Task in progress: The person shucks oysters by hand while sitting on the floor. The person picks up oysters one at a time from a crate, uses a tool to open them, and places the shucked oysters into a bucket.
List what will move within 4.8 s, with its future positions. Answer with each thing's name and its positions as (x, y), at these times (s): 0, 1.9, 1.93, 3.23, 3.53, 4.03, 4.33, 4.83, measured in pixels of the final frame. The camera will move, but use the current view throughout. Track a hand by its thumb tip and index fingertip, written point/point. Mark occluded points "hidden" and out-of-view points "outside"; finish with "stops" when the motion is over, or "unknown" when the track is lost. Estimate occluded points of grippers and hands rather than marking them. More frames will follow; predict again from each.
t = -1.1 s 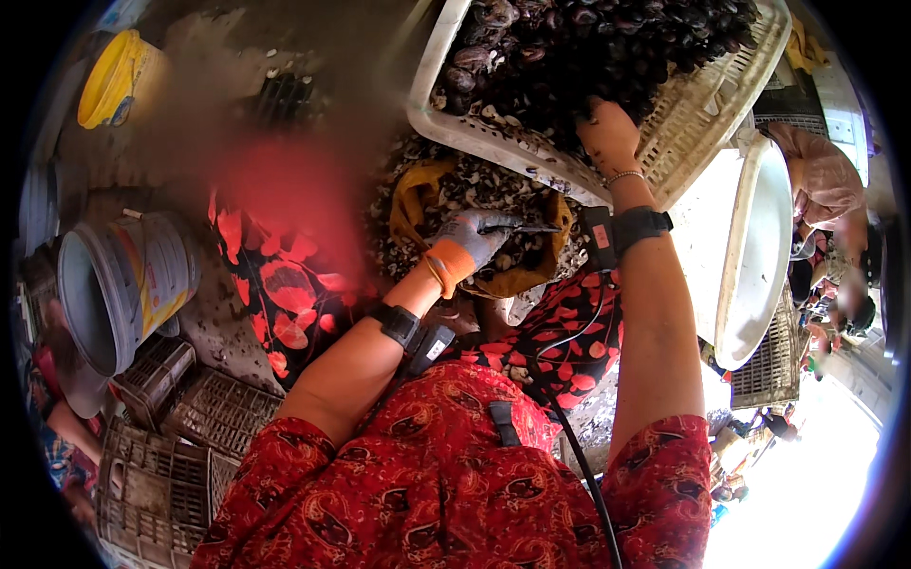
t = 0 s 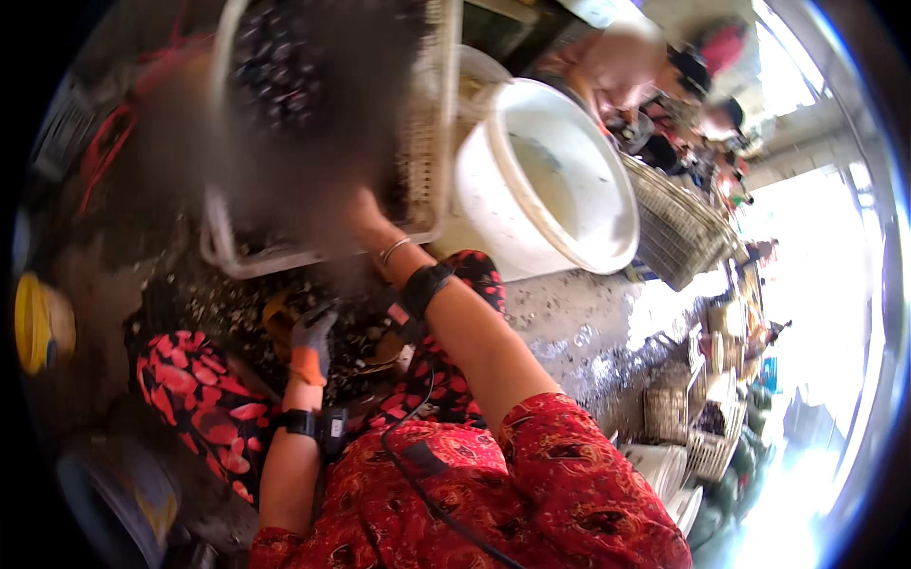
small metal knife: (326, 309) (327, 288) (329, 288) (337, 297) (310, 307) (297, 315) (338, 322) (361, 325)
handful of dark-shelled oysters: hidden (345, 317) (347, 317) (342, 321) (360, 311) (367, 323) (368, 321) (384, 319)
left hand: (336, 316)/(336, 304) (335, 326)/(340, 304) (334, 325)/(339, 305) (334, 322)/(340, 310) (314, 317)/(320, 305) (305, 326)/(306, 315) (333, 334)/(335, 321) (348, 340)/(353, 323)
right hand: (314, 222)/(324, 202) (338, 341)/(354, 315) (338, 341)/(354, 314) (345, 345)/(349, 325) (351, 330)/(366, 312) (360, 344)/(364, 310) (362, 344)/(366, 320) (373, 339)/(380, 309)

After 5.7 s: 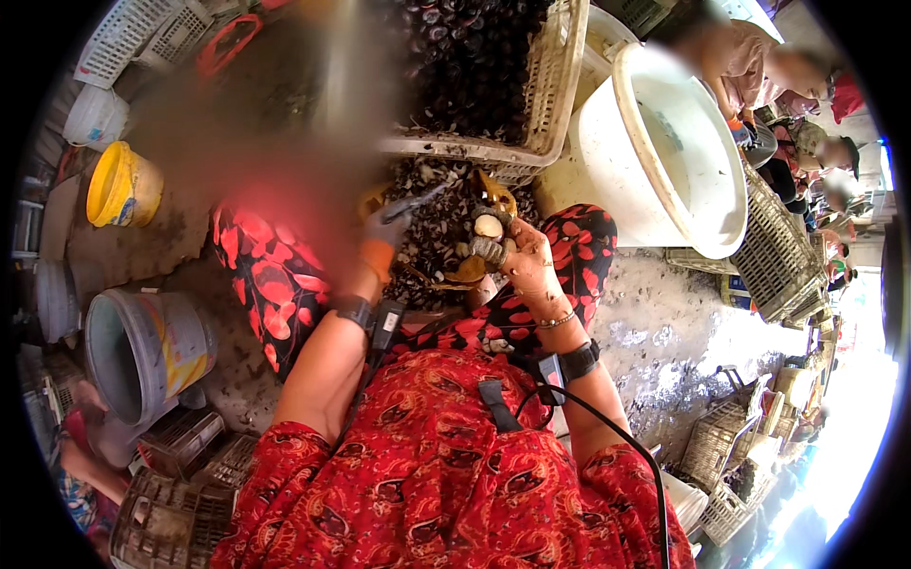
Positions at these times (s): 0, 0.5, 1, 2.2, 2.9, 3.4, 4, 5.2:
small metal knife: (424, 196) (463, 224) (430, 210) (456, 211) (458, 218) (436, 191) (457, 194) (464, 197)
handful of dark-shelled oysters: (490, 228) (476, 239) (492, 229) (517, 210) (509, 230) (499, 231) (496, 226) (513, 237)
left hand: (410, 214)/(413, 202) (466, 231)/(473, 218) (437, 221)/(444, 209) (443, 224)/(447, 211) (431, 227)/(441, 211) (429, 204)/(433, 197) (444, 217)/(453, 193) (445, 212)/(461, 197)
right hand: (479, 239)/(484, 215) (474, 256)/(483, 238) (480, 244)/(496, 230) (498, 217)/(526, 194) (487, 242)/(498, 220) (488, 241)/(489, 224) (483, 241)/(491, 206) (518, 221)/(514, 207)

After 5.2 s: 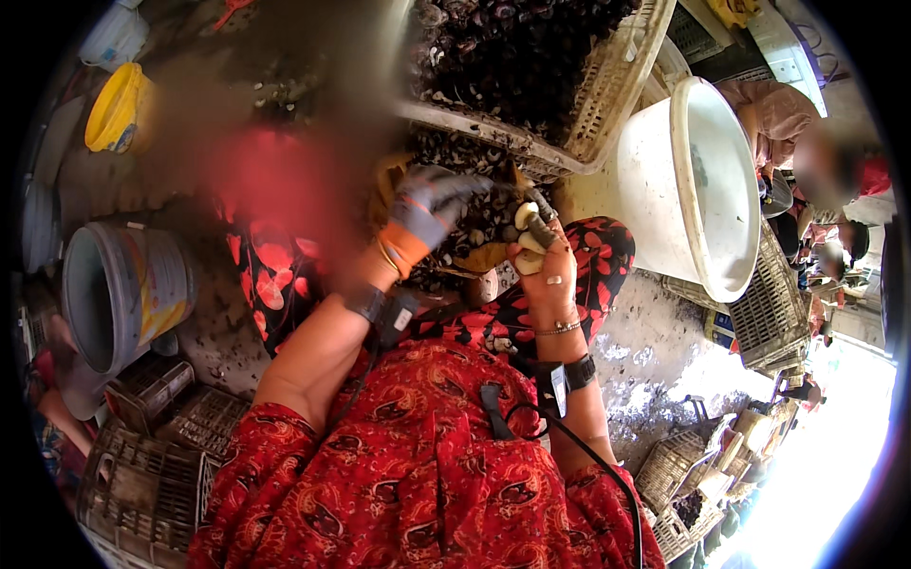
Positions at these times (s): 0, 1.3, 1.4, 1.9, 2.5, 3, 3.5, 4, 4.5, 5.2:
small metal knife: (487, 185) (487, 190) (497, 192) (478, 187) (501, 206) (505, 214) (488, 190) (480, 193) (480, 208) (496, 193)
handful of dark-shelled oysters: (528, 235) (512, 238) (517, 237) (517, 238) (515, 237) (523, 241) (519, 237) (511, 230) (511, 227) (515, 239)
left hand: (462, 197)/(484, 184) (473, 209)/(485, 193) (472, 202)/(477, 185) (459, 204)/(469, 187) (472, 212)/(491, 198) (476, 215)/(496, 203) (471, 206)/(474, 185) (457, 206)/(471, 194) (460, 212)/(469, 196) (481, 209)/(491, 196)
right hand: (537, 219)/(535, 203) (531, 220)/(521, 204) (532, 219)/(523, 207) (535, 230)/(531, 214) (530, 236)/(533, 214) (522, 228)/(528, 212) (529, 226)/(525, 209) (516, 221)/(514, 205) (532, 217)/(518, 210) (532, 223)/(525, 210)

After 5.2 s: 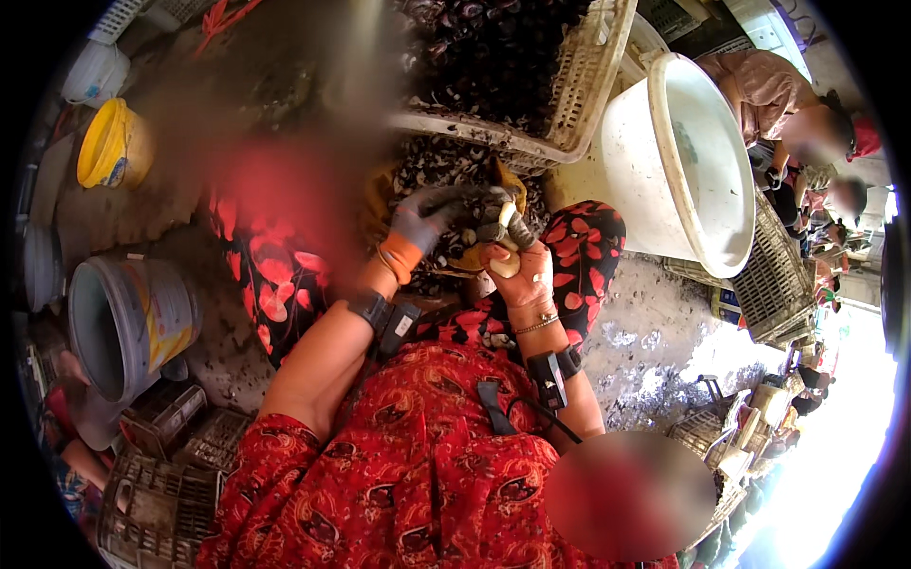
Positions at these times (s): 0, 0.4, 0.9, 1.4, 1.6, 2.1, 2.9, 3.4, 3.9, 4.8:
small metal knife: (478, 193) (486, 208) (453, 189) (472, 189) (459, 188) (449, 197) (459, 181) (478, 204) (498, 229) (466, 202)
handful of dark-shelled oysters: (503, 238) (499, 240) (510, 220) hidden hidden hidden hidden hidden hidden hidden
handful of dark-shelled oysters: hidden hidden hidden hidden hidden (484, 171) (465, 219) (512, 227) (512, 231) (502, 215)
left hand: (465, 211)/(474, 197) (465, 217)/(469, 202) (433, 205)/(435, 196) (452, 207)/(453, 199) (440, 201)/(445, 196) (439, 196)/(453, 191) (451, 215)/(463, 203) (440, 218)/(449, 200) (471, 232)/(487, 218) (457, 215)/(469, 198)
right hand: (518, 220)/(509, 208) (512, 226)/(503, 215) (529, 177)/(506, 192) (519, 111)/(520, 96) (503, 111)/(506, 99) (478, 196)/(477, 170) (447, 238)/(472, 214) (500, 243)/(506, 226) (491, 245)/(493, 219) (489, 232)/(495, 207)

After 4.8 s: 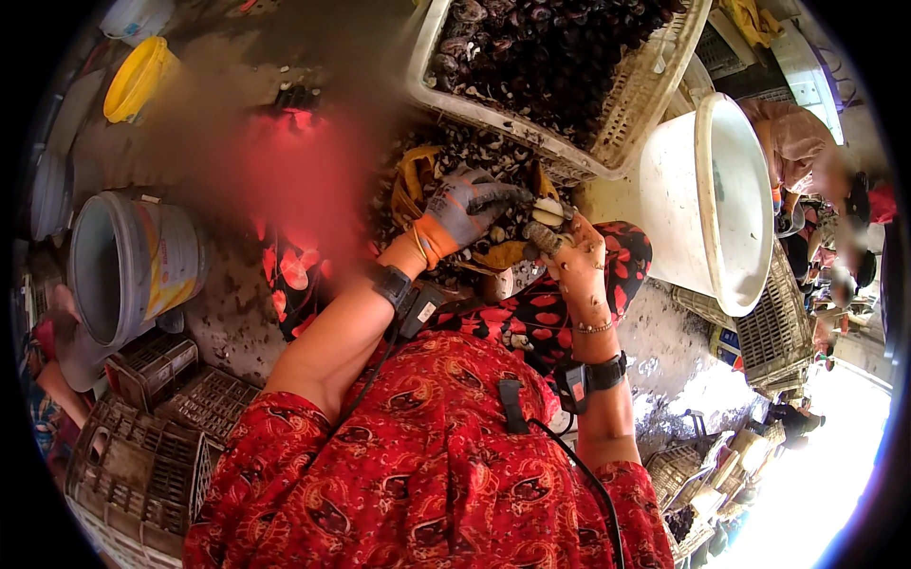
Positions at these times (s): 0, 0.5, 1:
small metal knife: (510, 196) (536, 202) (503, 178)
left hand: (499, 208)/(514, 193) (527, 227)/(523, 199) (499, 189)/(507, 174)
right hand: (534, 230)/(541, 206) (520, 243)/(525, 222) (529, 233)/(537, 221)

